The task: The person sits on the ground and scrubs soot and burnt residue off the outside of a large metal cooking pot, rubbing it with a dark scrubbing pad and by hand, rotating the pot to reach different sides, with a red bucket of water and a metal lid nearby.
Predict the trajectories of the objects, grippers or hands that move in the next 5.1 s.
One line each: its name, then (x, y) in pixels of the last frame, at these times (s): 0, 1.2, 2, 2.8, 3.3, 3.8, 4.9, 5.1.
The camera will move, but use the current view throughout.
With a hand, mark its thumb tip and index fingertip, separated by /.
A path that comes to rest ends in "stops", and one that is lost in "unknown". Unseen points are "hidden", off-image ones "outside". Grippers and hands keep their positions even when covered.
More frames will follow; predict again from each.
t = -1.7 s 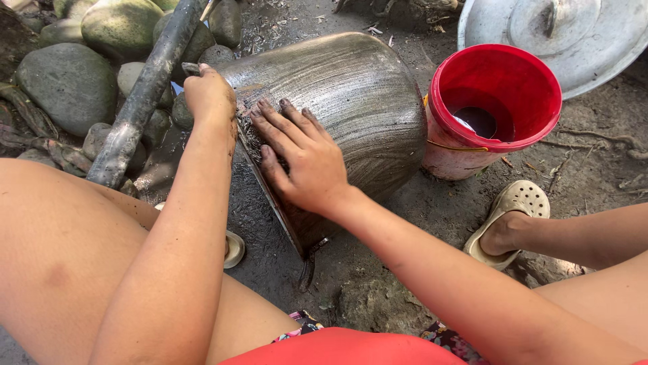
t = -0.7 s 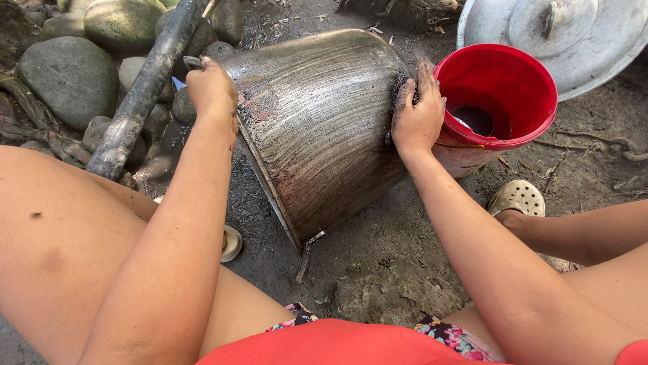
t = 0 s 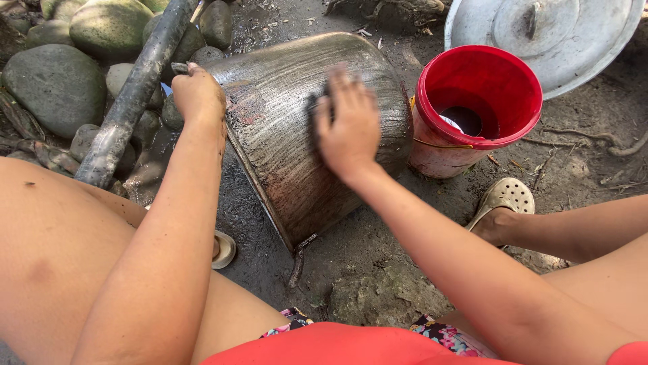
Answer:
large metal cooking pot: (309, 132) (312, 127) (305, 116) (305, 123) (309, 120) (302, 107) stops
dark scrubbing pad: (326, 116) (398, 105) hidden (398, 130) (397, 135) (378, 116) (346, 214) (346, 214)
left hand: (190, 62)/(199, 78) (238, 111)/(240, 113) (224, 108)/(243, 117) (238, 138)/(256, 157) (237, 131)/(264, 169) (218, 94)/(254, 118) (225, 93)/(256, 111) (224, 94)/(251, 111)
right hand: (323, 97)/(335, 64) (407, 87)/(415, 68) (272, 151)/(268, 114) (414, 112)/(418, 103) (414, 115)/(406, 123) (382, 104)/(409, 92) (407, 126)/(405, 117) (389, 160)/(387, 158)

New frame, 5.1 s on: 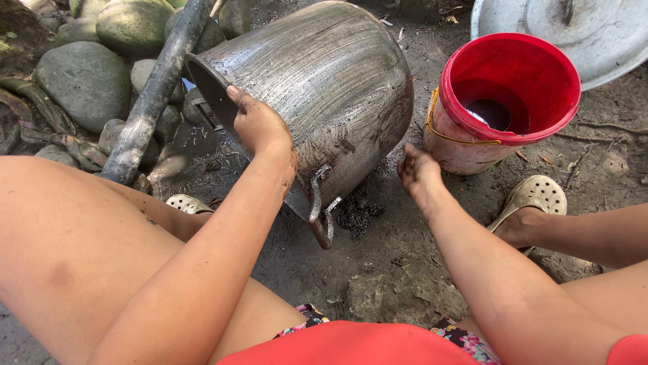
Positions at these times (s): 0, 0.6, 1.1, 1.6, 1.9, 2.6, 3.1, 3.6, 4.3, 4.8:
dark scrubbing pad: (357, 211) (356, 205) (357, 212) (362, 217) (361, 213) (371, 213) (371, 210) (388, 204) (317, 96) (310, 100)
left hand: (230, 85)/(259, 101) (238, 86)/(275, 103) (235, 86)/(270, 102) (234, 83)/(268, 100) (231, 79)/(255, 92) (229, 78)/(256, 93) (227, 80)/(256, 92) (228, 77)/(254, 91) (225, 73)/(252, 84) (230, 76)/(249, 87)
right hand: (407, 150)/(405, 148) (374, 230)/(351, 210) (374, 227)/(357, 206) (373, 236)/(362, 208) (367, 239)/(362, 207) (373, 225)/(373, 215) (381, 224)/(370, 208) (389, 199)/(388, 195) (298, 127)/(298, 100) (298, 121)/(308, 77)

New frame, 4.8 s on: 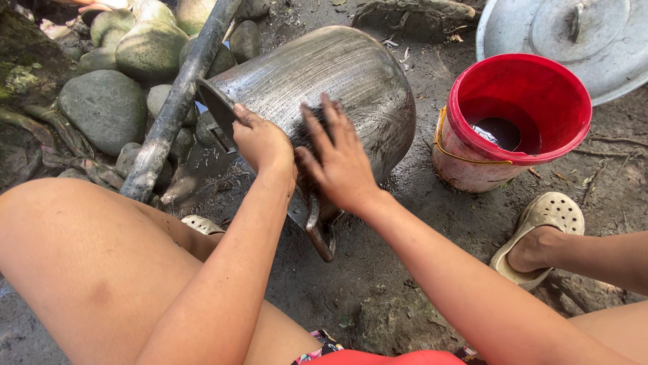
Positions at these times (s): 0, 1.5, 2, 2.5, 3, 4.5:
dark scrubbing pad: (316, 132) (340, 131) (385, 123) (346, 131) (352, 95) (383, 83)
left hand: (238, 106)/(257, 114) (249, 113)/(260, 123) (251, 115)/(265, 128) (246, 119)/(264, 129) (245, 115)/(260, 123) (254, 122)/(272, 136)
right hand: (306, 148)/(315, 104) (329, 141)/(340, 103) (382, 115)/(388, 87) (339, 120)/(357, 89) (343, 82)/(340, 57) (377, 56)/(390, 36)

